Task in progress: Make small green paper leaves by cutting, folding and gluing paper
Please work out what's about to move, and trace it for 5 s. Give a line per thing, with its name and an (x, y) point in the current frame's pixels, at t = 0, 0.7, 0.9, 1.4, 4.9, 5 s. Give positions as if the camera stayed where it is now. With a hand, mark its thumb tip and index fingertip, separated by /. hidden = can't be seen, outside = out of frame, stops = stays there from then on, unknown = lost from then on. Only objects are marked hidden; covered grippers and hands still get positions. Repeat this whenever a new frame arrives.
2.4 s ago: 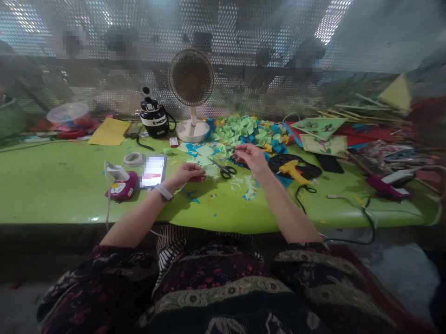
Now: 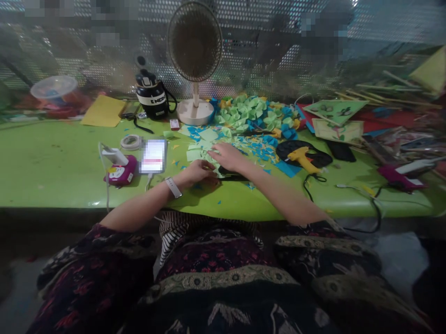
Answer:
small folded green paper: (217, 172) (216, 172) (216, 171) (216, 171) hidden (221, 149)
left hand: (220, 175)/(214, 169) (219, 175)/(214, 169) (219, 175)/(214, 169) (219, 175)/(214, 169) (236, 148)/(238, 145) (222, 143)/(224, 136)

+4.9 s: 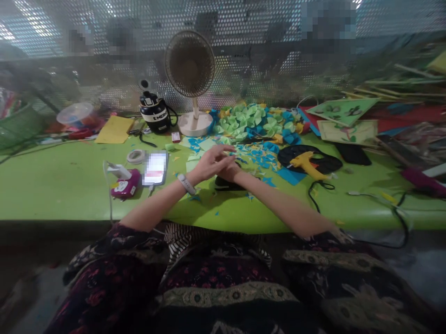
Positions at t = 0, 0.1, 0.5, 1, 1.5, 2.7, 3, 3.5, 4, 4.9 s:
black stapler: (229, 184) (229, 184) (237, 182) (234, 184) (249, 152) (254, 153) stops
black-handled scissors: hidden hidden hidden (228, 161) (228, 161) (227, 162) (227, 162) (230, 159) (230, 159) (214, 160)
small folded green paper: hidden (218, 160) (216, 177) (215, 180) (210, 166) (192, 156) (190, 152) (195, 149) (198, 152) (203, 153)
left hand: (232, 158)/(234, 156) (217, 154)/(220, 147) (215, 183)/(216, 180) (218, 188)/(219, 182) (213, 171)/(210, 169) (190, 160)/(193, 159) (190, 155)/(192, 154) (197, 152)/(193, 149) stops

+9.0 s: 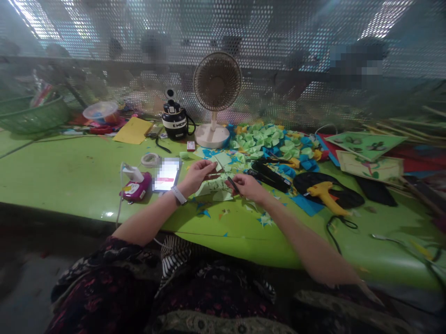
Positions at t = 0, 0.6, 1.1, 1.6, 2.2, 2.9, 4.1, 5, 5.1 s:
black-handled scissors: (229, 179) (229, 179) (229, 179) (229, 180) (237, 174) (240, 179) (234, 183) stops
small folded green paper: (218, 168) (218, 167) (217, 166) (217, 167) (210, 163) hidden hidden hidden hidden
left hand: (218, 163)/(213, 168) (217, 162)/(212, 163) (215, 160)/(212, 163) (215, 160)/(212, 163) (212, 167)/(211, 165) (211, 178)/(217, 168) (218, 174)/(219, 174) (223, 173)/(222, 172) (225, 173)/(222, 177)
right hand: (221, 183)/(232, 187) (222, 184)/(232, 187) (221, 185)/(232, 188) (220, 185)/(231, 188) (231, 179)/(241, 181) (237, 180)/(244, 184) (235, 178)/(235, 174) (233, 174)/(233, 177) (233, 174)/(233, 177)

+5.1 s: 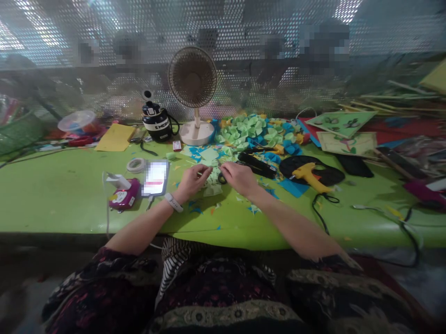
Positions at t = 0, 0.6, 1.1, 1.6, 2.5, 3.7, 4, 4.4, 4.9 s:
right hand: (221, 169)/(221, 172) (217, 175)/(217, 180) (216, 175)/(218, 180) (220, 166)/(222, 172) (211, 181)/(215, 181) (218, 166)/(222, 168) (241, 170)/(239, 168) (241, 171)/(239, 169) (226, 174)/(219, 171)

